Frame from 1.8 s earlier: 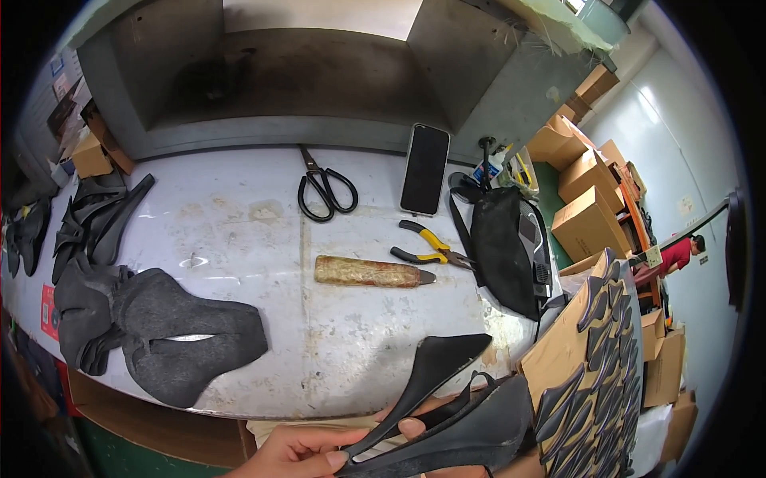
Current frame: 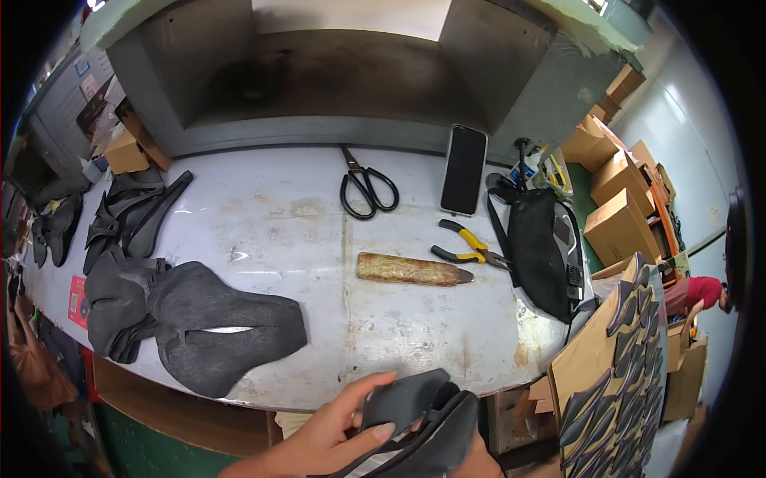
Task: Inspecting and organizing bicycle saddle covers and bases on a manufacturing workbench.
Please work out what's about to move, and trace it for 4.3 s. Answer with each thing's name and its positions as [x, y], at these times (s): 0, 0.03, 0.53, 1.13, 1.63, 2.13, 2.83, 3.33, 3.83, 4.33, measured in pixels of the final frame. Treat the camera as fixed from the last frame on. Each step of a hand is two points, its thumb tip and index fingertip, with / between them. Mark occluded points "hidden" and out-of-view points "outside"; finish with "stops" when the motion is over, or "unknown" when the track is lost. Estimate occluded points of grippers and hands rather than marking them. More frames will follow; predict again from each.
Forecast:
black slotted saddle cover: [419, 424] [418, 426] [412, 438] [394, 442] [400, 459] [402, 464] [401, 413] [426, 433] [408, 397] [403, 433]
left hand: [386, 427]/[377, 372] [383, 434]/[378, 379] [373, 444]/[378, 393] [392, 462]/[392, 398] [395, 467]/[410, 435] [397, 472]/[410, 443] [380, 440]/[361, 373] [385, 454]/[342, 382] [353, 437]/[336, 391] [376, 466]/[390, 389]
right hand: [419, 430]/[411, 424] [424, 428]/[417, 421] [417, 440]/[432, 430] [408, 462]/[421, 454] [406, 475]/[422, 460] [408, 475]/[427, 464] [451, 417]/[448, 406] [414, 459]/[413, 448] [440, 386]/[414, 381] [394, 440]/[385, 435]

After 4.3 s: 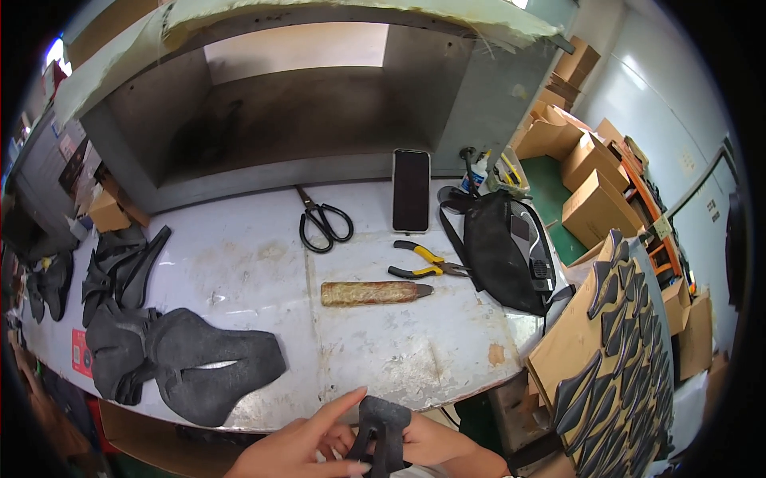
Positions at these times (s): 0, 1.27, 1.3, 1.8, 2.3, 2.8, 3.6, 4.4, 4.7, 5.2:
black slotted saddle cover: [383, 440] [419, 440] [417, 439] [406, 434] [415, 436] [402, 427] [395, 422] [388, 405] [355, 378] [322, 362]
left hand: [360, 471]/[363, 400] [377, 466]/[390, 430] [373, 465]/[386, 429] [368, 460]/[381, 430] [370, 474]/[388, 437] [365, 463]/[374, 427] [369, 461]/[364, 412] [365, 445]/[343, 400] [340, 420]/[308, 378] [323, 421]/[279, 381]
right hand: [377, 447]/[369, 444] [400, 449]/[400, 438] [396, 457]/[392, 444] [382, 459]/[375, 444] [404, 456]/[399, 439] [380, 464]/[349, 446] [385, 468]/[362, 424] [385, 430]/[367, 414] [379, 448]/outside [387, 456]/[370, 473]

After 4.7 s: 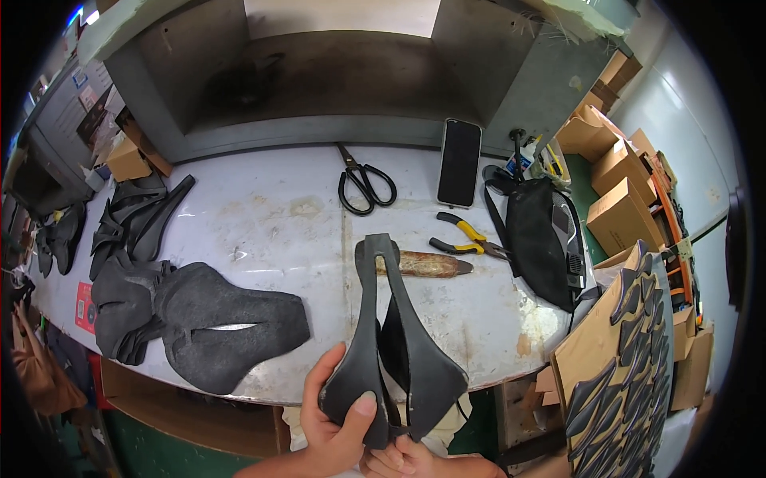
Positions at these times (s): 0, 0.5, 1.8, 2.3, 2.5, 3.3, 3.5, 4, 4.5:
black slotted saddle cover: [389, 353] [359, 333] [394, 366] [341, 393] [341, 389] [335, 389] [371, 400] [374, 414] [331, 403]
left hand: [371, 399]/[338, 349] [353, 400]/[307, 350] [355, 403]/[331, 368] [377, 437]/[378, 378] [385, 434]/[380, 383] [385, 412]/[387, 379] [378, 411]/[383, 381] [363, 415]/[370, 393] [327, 375]/[360, 356]
right hand: [403, 431]/[403, 468] [411, 441]/[388, 457] [389, 474]/[398, 466] [379, 408]/[391, 408] [387, 403]/[396, 405] [381, 401]/[376, 416] [392, 397]/[402, 405] [404, 438]/[395, 446] [385, 419]/[399, 424]

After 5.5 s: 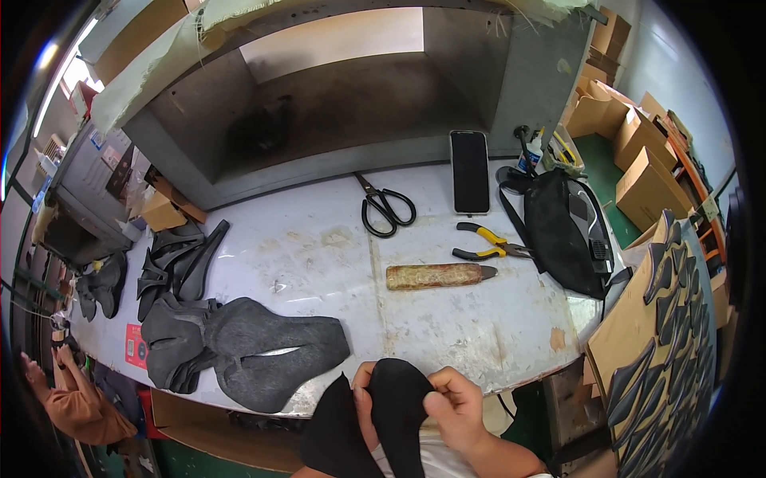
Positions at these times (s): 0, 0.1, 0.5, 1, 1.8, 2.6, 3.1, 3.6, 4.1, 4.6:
black slotted saddle cover: [383, 424] [382, 424] [387, 433] [400, 439] [388, 418] [312, 361] [332, 357] [418, 442] [413, 439] [425, 432]
left hand: [354, 384]/[400, 375] [357, 390]/[396, 373] [389, 411]/[413, 374] [390, 405]/[403, 395] [367, 391]/[406, 389] [379, 400]/[364, 367] [380, 397]/[374, 371] [400, 395]/[406, 397] [420, 393]/[413, 393] [418, 387]/[424, 385]
right hand: [432, 389]/[424, 395] [419, 391]/[423, 393] [420, 388]/[423, 395] [414, 392]/[420, 397] [435, 434]/[422, 453] [430, 419]/[433, 400] [430, 425]/[452, 389] [433, 387]/[443, 360] [424, 392]/[439, 364] [435, 384]/[448, 402]

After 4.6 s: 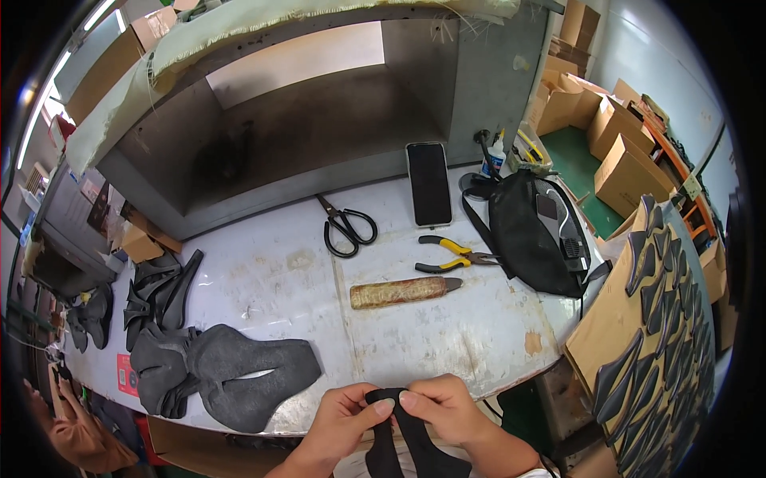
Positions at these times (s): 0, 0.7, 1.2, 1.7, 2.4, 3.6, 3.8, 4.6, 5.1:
black slotted saddle cover: [407, 445] [313, 125] stops
black slotted saddle cover: [225, 155] [225, 155] [225, 155] [220, 193] [383, 442] [381, 446] [390, 444] [385, 450] [371, 444]
left hand: [386, 404]/[394, 401] [289, 158]/[290, 147] [237, 178]/[222, 166] [229, 229]/[222, 223] [387, 442]/[387, 424] [370, 433]/[371, 418] [372, 426]/[376, 410] [364, 414]/[365, 399] [329, 402]/[332, 390]
right hand: [402, 400]/[419, 416] [462, 375]/[462, 384] [462, 371]/[464, 380] [461, 368]/[464, 379] [377, 438]/[398, 424] [390, 427]/[400, 436] [389, 426]/[398, 431] [396, 468]/[415, 469] [410, 473]/[414, 476]

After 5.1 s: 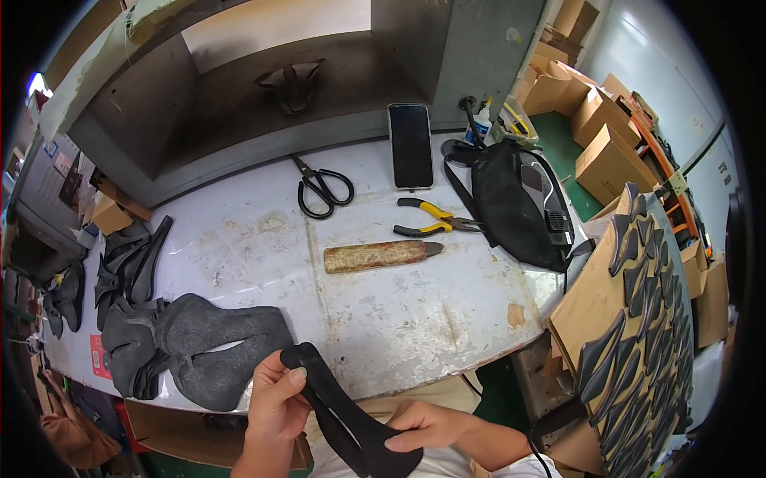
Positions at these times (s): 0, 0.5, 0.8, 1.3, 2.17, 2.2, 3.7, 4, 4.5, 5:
black slotted saddle cover: [349, 421] [365, 421] [367, 422] [363, 419] [334, 390] [332, 393] [300, 408] [306, 433] [316, 420] [317, 415]
left hand: [303, 374]/[306, 361] [345, 391]/[348, 388] [351, 396]/[351, 412] [363, 400]/[359, 418] [371, 408]/[339, 371] [362, 402]/[334, 375] [345, 419]/[338, 392] [346, 431]/[341, 409] [357, 419]/[349, 400] [345, 400]/[342, 384]
right hand: [393, 452]/[396, 454] [363, 415]/[367, 397] [380, 421]/[374, 407] [391, 392]/[384, 383] [373, 415]/[352, 382] [373, 416]/[351, 383] [370, 415]/[369, 394] [374, 413]/[383, 415] [385, 389]/[386, 403] [384, 396]/[392, 414]

